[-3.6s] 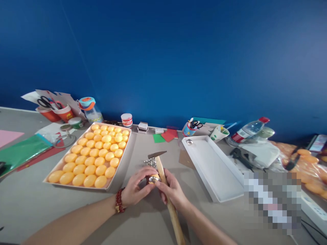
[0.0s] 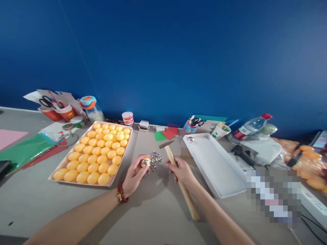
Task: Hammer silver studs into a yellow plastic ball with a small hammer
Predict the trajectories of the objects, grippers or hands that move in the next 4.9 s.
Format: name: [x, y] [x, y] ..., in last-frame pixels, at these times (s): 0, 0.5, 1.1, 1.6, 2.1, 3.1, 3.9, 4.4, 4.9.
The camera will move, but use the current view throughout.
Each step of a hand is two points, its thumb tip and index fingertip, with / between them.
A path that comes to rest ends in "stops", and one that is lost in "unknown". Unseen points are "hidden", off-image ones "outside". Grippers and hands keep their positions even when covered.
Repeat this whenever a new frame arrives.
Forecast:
small wooden-handled hammer: [179, 178] [171, 169] [175, 170] [174, 175] [170, 180] [167, 182] stops
left hand: [147, 165]/[149, 158] [149, 168]/[151, 162] [150, 171]/[152, 163] [150, 171]/[153, 163] [150, 169]/[154, 162] [151, 172]/[153, 162] stops
right hand: [166, 163]/[167, 164] [163, 161]/[162, 161] [163, 161]/[164, 162] [161, 160]/[165, 161] [158, 168]/[159, 168] stops

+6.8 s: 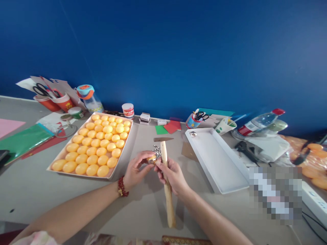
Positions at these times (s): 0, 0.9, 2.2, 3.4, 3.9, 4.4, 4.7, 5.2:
small wooden-handled hammer: [167, 178] [166, 178] [167, 177] [171, 167] [169, 167] [172, 167] stops
yellow ball with silver studs: [151, 159] [151, 159] [151, 159] [148, 154] stops
left hand: [152, 166]/[154, 156] [152, 165]/[154, 156] [150, 164]/[153, 155] [147, 155]/[150, 147] stops
right hand: [157, 161]/[158, 163] [156, 161]/[158, 163] [159, 159]/[160, 162] [169, 166]/[166, 163] stops

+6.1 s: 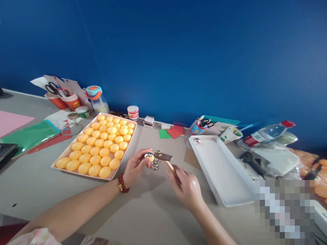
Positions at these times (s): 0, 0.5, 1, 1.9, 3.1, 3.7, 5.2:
small wooden-handled hammer: [174, 174] [174, 172] [171, 173] [169, 173] [179, 185] [169, 190] [171, 189]
yellow ball with silver studs: [149, 157] [149, 155] [147, 158] [146, 158] [149, 160] [156, 168] [160, 172]
left hand: [149, 157]/[152, 149] [150, 161]/[152, 150] [151, 159]/[150, 150] [150, 160]/[148, 154] [148, 155]/[155, 153] [158, 168]/[160, 165] [156, 168]/[163, 164]
right hand: [170, 173]/[168, 168] [172, 172]/[169, 167] [170, 173]/[167, 168] [169, 174]/[166, 171] [170, 162]/[166, 165] [159, 172]/[159, 167] [166, 173]/[161, 172]

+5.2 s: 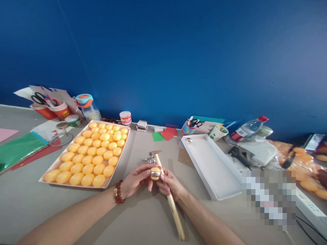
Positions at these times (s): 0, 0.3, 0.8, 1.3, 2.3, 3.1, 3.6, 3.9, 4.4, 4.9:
left hand: [150, 171]/[157, 166] [150, 170]/[157, 166] [153, 174]/[157, 164] [152, 175]/[155, 165] [152, 174]/[154, 165] [153, 178]/[156, 166] [156, 182]/[157, 168] [153, 179]/[158, 169] stops

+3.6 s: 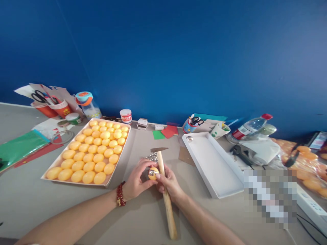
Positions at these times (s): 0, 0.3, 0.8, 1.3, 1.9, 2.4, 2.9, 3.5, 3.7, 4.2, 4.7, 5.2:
left hand: [156, 180]/[157, 166] [154, 177]/[159, 167] [154, 178]/[157, 167] [154, 178]/[157, 166] [155, 178]/[157, 167] [153, 177]/[156, 166] [153, 176]/[155, 164] [151, 173]/[155, 164] [151, 172]/[155, 164] [152, 175]/[155, 164] stops

